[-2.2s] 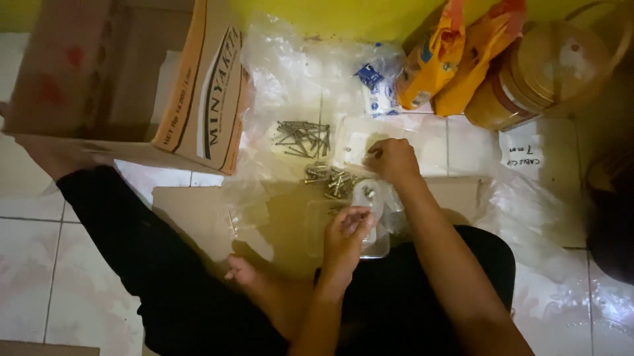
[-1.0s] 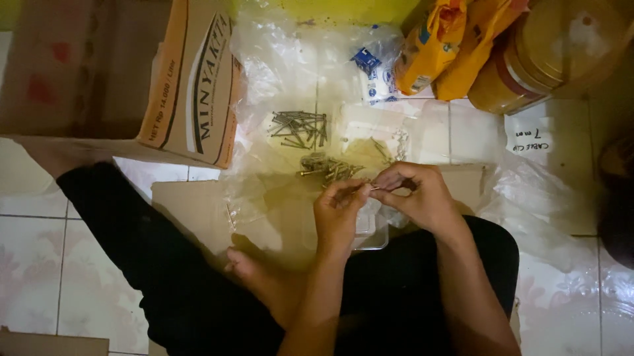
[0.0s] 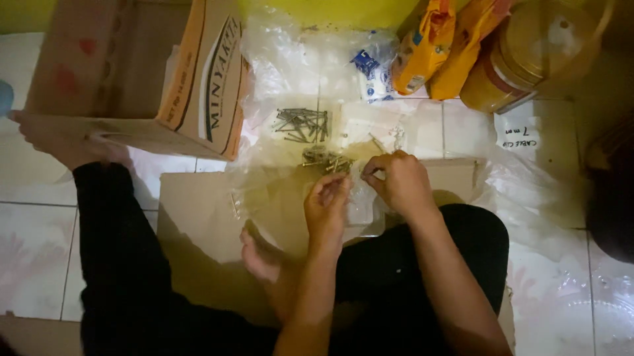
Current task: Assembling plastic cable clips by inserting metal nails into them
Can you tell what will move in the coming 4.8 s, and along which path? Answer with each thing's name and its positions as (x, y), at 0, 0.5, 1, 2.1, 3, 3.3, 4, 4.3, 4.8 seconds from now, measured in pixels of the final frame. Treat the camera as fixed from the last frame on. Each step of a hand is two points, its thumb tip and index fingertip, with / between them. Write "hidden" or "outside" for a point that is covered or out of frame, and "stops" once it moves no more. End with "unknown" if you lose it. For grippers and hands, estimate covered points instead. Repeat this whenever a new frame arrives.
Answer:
small bunch of white cable clips with nails: hidden hidden hidden hidden hidden (391, 141) (366, 153) (363, 147) (364, 146)
left hand: (348, 180)/(343, 175) (367, 166)/(360, 160) (419, 171)/(400, 161) (388, 132)/(381, 120) (368, 129)/(360, 119) (368, 139)/(362, 130) (369, 143)/(366, 146) (367, 138)/(365, 141) (364, 141)/(362, 142)
right hand: (369, 178)/(368, 176) (364, 168)/(365, 159) (371, 177)/(363, 165) (398, 130)/(399, 125) (397, 154)/(395, 143) (391, 142)/(393, 135) (370, 162)/(372, 146) (366, 152)/(369, 131) (364, 148)/(367, 137)

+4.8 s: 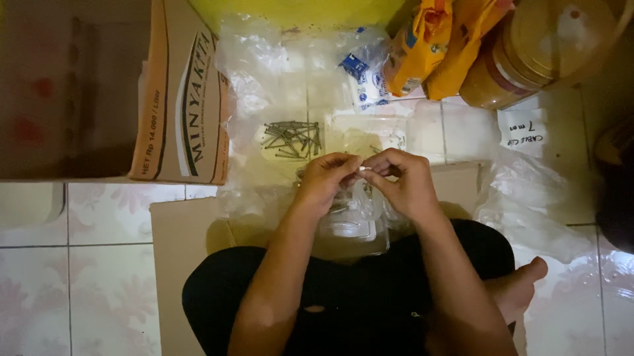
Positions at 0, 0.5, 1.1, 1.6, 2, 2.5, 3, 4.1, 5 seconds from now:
left hand: (360, 161)/(358, 161) (366, 166)/(364, 158) (363, 164)/(364, 155) (364, 165)/(365, 154) (365, 163)/(366, 152) (371, 174)/(369, 161) (368, 176)/(368, 164) (361, 164)/(363, 155) (363, 164)/(365, 154)
right hand: (361, 175)/(363, 164) (381, 166)/(385, 162) (377, 185)/(375, 177) (376, 193)/(374, 183) (375, 193)/(373, 181) (375, 173)/(374, 160) (375, 169)/(379, 160) (380, 168)/(382, 164) (378, 189)/(376, 180)

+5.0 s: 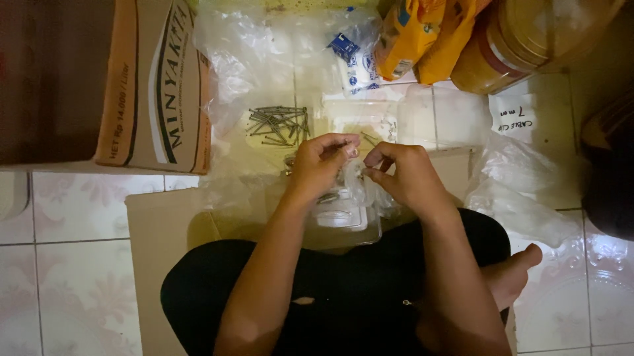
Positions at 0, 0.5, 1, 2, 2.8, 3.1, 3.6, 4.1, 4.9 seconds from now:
right hand: (370, 175)/(368, 166) (357, 168)/(362, 154) (367, 158)/(373, 147) (368, 161)/(368, 151) (369, 180)/(369, 165) (362, 175)/(369, 157) (365, 159)/(366, 150) (367, 156)/(369, 152) (369, 169)/(374, 162)

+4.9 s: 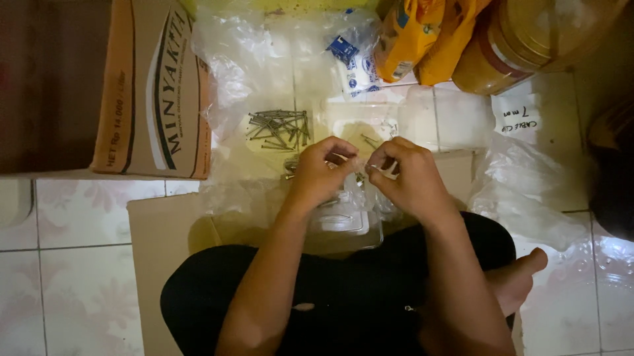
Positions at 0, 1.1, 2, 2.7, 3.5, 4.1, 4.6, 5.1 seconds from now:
small bunch of white cable clips with nails: hidden hidden (381, 141) (342, 151) (342, 152) (342, 153) stops
white cable clip with nail: hidden hidden hidden hidden (354, 152) (365, 149) (360, 174) hidden
left hand: (360, 162)/(354, 152) (351, 172)/(352, 164) (356, 172)/(353, 160) (333, 124)/(357, 135) (341, 142)/(350, 132) (341, 150)/(350, 128) (341, 143)/(349, 127) (339, 139)/(349, 127)
right hand: (369, 173)/(374, 165) (380, 142)/(377, 132) (381, 153)/(383, 141) (341, 155)/(344, 143) (341, 158)/(355, 150) (360, 156)/(363, 142) (366, 179)/(363, 165) (364, 185)/(368, 167)

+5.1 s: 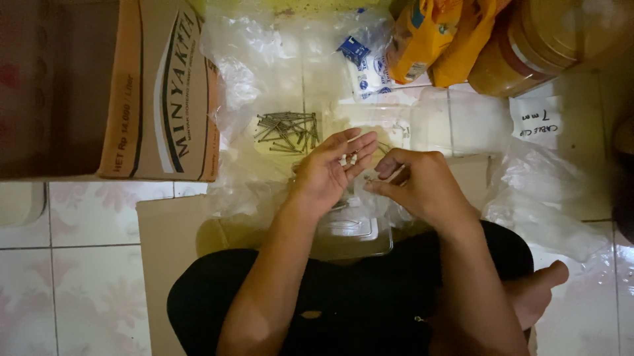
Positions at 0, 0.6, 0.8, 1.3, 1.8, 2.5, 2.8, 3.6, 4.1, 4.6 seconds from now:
small bunch of white cable clips with nails: (348, 159) (357, 160) (365, 151) (362, 157) (362, 149) (359, 147) (359, 147) (368, 156) (377, 153) (377, 151)
left hand: (349, 142)/(359, 130) (361, 148)/(374, 136) (359, 147)/(370, 135) (357, 144)/(373, 143) (364, 152)/(363, 136) (360, 151)/(359, 133) (361, 150)/(360, 134) (373, 162)/(371, 141) (374, 155)/(375, 148) (375, 156)/(374, 146)
right hand: (375, 190)/(379, 172) (366, 169)/(366, 160) (370, 161)/(375, 153) (372, 158)/(373, 146) (381, 158)/(384, 141) (379, 181)/(378, 152) (377, 185)/(375, 170) (378, 163)/(378, 153) (382, 158)/(388, 151) (391, 149)/(397, 140)

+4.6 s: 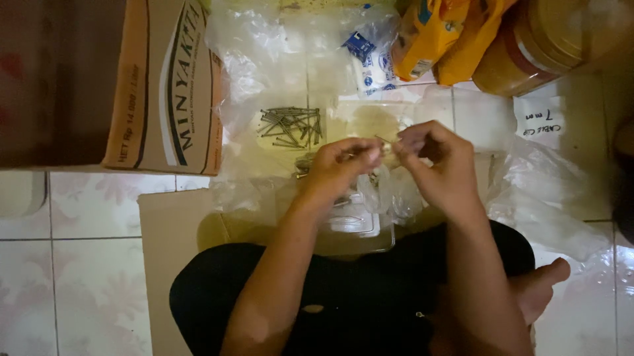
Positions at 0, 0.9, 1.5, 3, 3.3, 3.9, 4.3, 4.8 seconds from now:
small bunch of white cable clips with nails: (380, 149) (379, 156) (379, 160) (377, 163) (376, 170) hidden hidden hidden
left hand: (379, 155)/(377, 144) (358, 135)/(377, 128) (377, 149)/(383, 131) (368, 171)/(371, 144) (373, 170)/(370, 144) (365, 151)/(360, 140) (364, 153)/(361, 141) (362, 182)/(364, 174)
right hand: (395, 148)/(401, 139) (371, 169)/(372, 154) (384, 158)/(385, 146) (379, 180)/(383, 158) (380, 181)/(379, 165) (379, 184)/(383, 175) (385, 184)/(387, 163) (393, 177)/(392, 161)

